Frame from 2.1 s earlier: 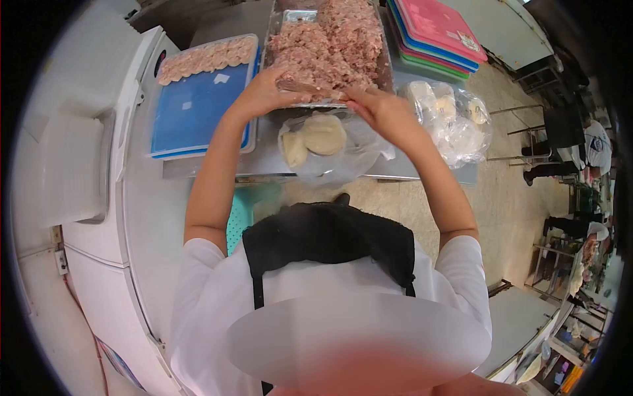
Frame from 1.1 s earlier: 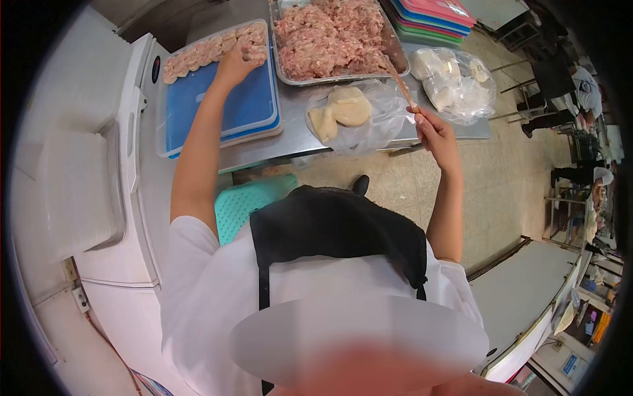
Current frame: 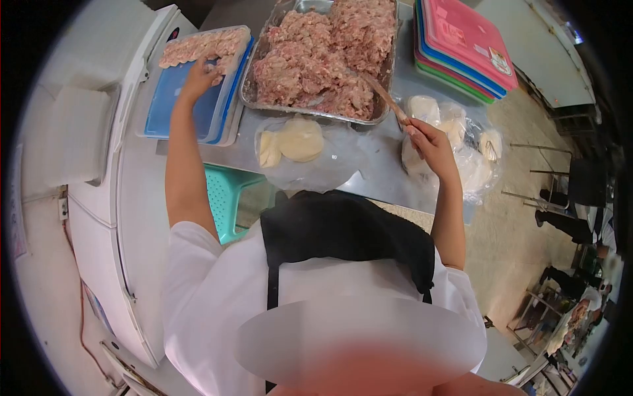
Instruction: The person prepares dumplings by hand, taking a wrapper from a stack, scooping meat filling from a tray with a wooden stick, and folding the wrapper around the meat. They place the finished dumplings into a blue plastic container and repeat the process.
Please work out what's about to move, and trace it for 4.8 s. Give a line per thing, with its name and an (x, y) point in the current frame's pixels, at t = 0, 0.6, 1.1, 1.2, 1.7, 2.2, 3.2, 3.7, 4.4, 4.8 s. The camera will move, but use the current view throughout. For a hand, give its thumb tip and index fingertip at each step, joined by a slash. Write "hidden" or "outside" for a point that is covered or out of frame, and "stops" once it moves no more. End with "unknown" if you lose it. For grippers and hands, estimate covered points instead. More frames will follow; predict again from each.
wooden spreading stick: (388, 100) (382, 84) (345, 70) (328, 74) hidden hidden (349, 94) (357, 96) (348, 91) (349, 103)
meat dumpling in round wrapper: (222, 65) (208, 61) hidden hidden hidden hidden hidden hidden hidden hidden
left hand: (217, 71)/(215, 53) (209, 65)/(206, 49) (298, 68)/(293, 41) (299, 68)/(294, 42) (295, 147)/(297, 136) (282, 137)/(287, 121) (202, 61)/(203, 37) (214, 61)/(221, 39) (223, 60)/(226, 41) (291, 136)/(296, 126)
right hand: (409, 129)/(404, 123) (406, 106)/(398, 100) (371, 90)/(364, 72) (361, 90)/(346, 72) (374, 84)/(372, 77) (353, 110)/(354, 107) (364, 111)/(364, 96) (373, 114)/(371, 98) (372, 103)/(375, 101) (366, 100)/(371, 102)

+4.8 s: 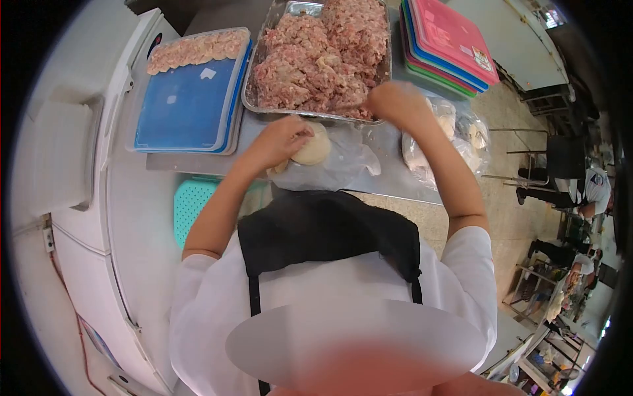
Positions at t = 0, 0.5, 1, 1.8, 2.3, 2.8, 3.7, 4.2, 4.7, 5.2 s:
wooden spreading stick: (358, 105) (343, 114) (375, 118) (375, 118) (375, 118) (361, 115) (347, 103) (347, 88) (345, 77) (359, 98)
meat dumpling in round wrapper: hidden hidden hidden hidden hidden hidden (268, 95) (288, 74) (290, 64) (323, 87)
small folded bunch of wrappers: (274, 154) (274, 154) (279, 153) (298, 153) hidden hidden hidden hidden hidden hidden
left hand: (305, 140)/(309, 129) (316, 159)/(319, 139) (278, 161)/(279, 146) (290, 141)/(299, 130) (300, 157)/(305, 146) (308, 156)/(308, 150) (261, 89)/(265, 85) (253, 56)/(289, 50) (271, 44)/(298, 43) (331, 103)/(340, 81)
right hand: (377, 102)/(381, 104) (361, 125)/(360, 115) (330, 152)/(323, 137) (348, 151)/(345, 129) (323, 160)/(328, 142) (366, 120)/(364, 110) (359, 107)/(358, 112) (357, 104)/(357, 90) (370, 91)/(368, 77) (387, 114)/(377, 102)

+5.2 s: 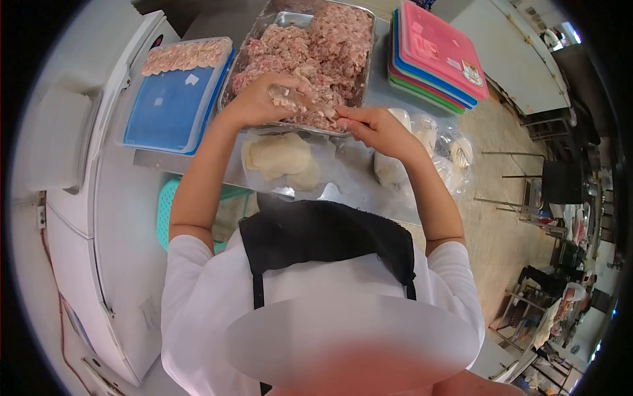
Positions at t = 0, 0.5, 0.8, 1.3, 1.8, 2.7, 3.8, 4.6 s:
wooden spreading stick: (321, 108) (321, 90) (352, 88) (308, 89) (258, 92) (321, 121) (331, 122) (307, 86)
meat dumpling in round wrapper: (285, 97) (287, 90) (281, 88) (267, 84) (188, 83) (210, 72) stops
left hand: (291, 113)/(302, 91) (296, 104)/(289, 92) (298, 103)/(296, 73) (275, 101)/(277, 71) (191, 101)/(195, 82) (198, 78)/(201, 51) (287, 151)/(290, 149) (240, 74)/(262, 70)
right hand: (343, 124)/(337, 112) (349, 110)/(344, 99) (375, 105)/(370, 95) (333, 106)/(332, 92) (261, 106)/(266, 92) (317, 132)/(323, 127) (353, 128)/(358, 130) (305, 96)/(303, 97)

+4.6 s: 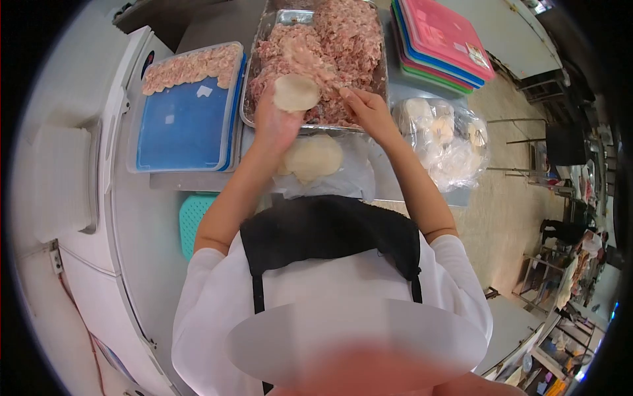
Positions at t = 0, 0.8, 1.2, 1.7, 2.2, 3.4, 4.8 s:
wooden spreading stick: (334, 86) (329, 94) (368, 105) (371, 90) (381, 94) (268, 107) (364, 127)
meat dumpling in round wrapper: (295, 93) (286, 80) (311, 89) (307, 87) (322, 91) (209, 99) (212, 83)
left hand: (269, 80)/(289, 74) (257, 56)/(292, 57) (337, 99)/(330, 57) (318, 103)/(310, 91) (347, 110)/(336, 75) (220, 116)/(218, 92) (317, 136)/(314, 130)
right hand: (340, 98)/(335, 98) (354, 112)/(353, 100) (389, 119)/(377, 116) (393, 105)/(389, 92) (407, 109)/(396, 97) (293, 119)/(292, 102) (386, 133)/(388, 133)

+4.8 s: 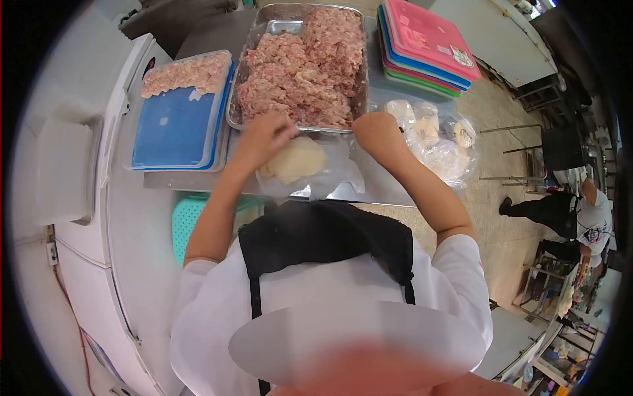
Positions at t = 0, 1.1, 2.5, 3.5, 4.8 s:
wooden spreading stick: (341, 127) (334, 124) (308, 91) (316, 104) (342, 99)
meat dumpling in round wrapper: hidden (259, 125) (271, 88) (254, 94) (305, 94)
left hand: (292, 134)/(290, 129) (247, 114)/(252, 108) (246, 75)/(270, 67) (244, 84)/(252, 74) (319, 110)/(321, 81)
right hand: (364, 132)/(366, 133) (343, 127)/(351, 130) (323, 104)/(324, 98) (326, 111)/(328, 119) (363, 111)/(351, 107)

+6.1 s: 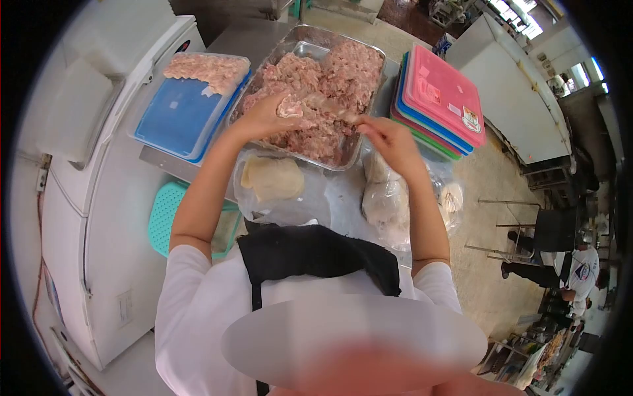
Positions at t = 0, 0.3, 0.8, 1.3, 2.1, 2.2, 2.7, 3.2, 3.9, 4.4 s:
wooden spreading stick: (341, 115) (339, 125) (322, 119) (330, 108) (237, 111) (231, 95) (251, 112) (285, 145) (313, 147) (335, 136)
meat dumpling in round wrapper: (290, 108) (292, 110) (289, 109) (279, 101) (223, 100) (218, 95) (175, 81) (199, 81) (206, 85) hidden
left hand: (301, 127)/(294, 94) (307, 129)/(306, 98) (303, 125)/(294, 94) (281, 90)/(287, 85) (223, 119)/(234, 88) (215, 113)/(224, 86) (164, 70)/(177, 73) (196, 87)/(195, 63) (199, 89)/(201, 67) (212, 93)/(214, 75)
right hand: (364, 130)/(362, 121) (358, 136)/(350, 138) (348, 134)/(346, 122) (347, 133)/(346, 128) (253, 126)/(263, 115) (244, 112)/(254, 102) (251, 132)/(253, 130) (280, 172)/(279, 169) (311, 179)/(309, 176) (356, 149)/(362, 155)

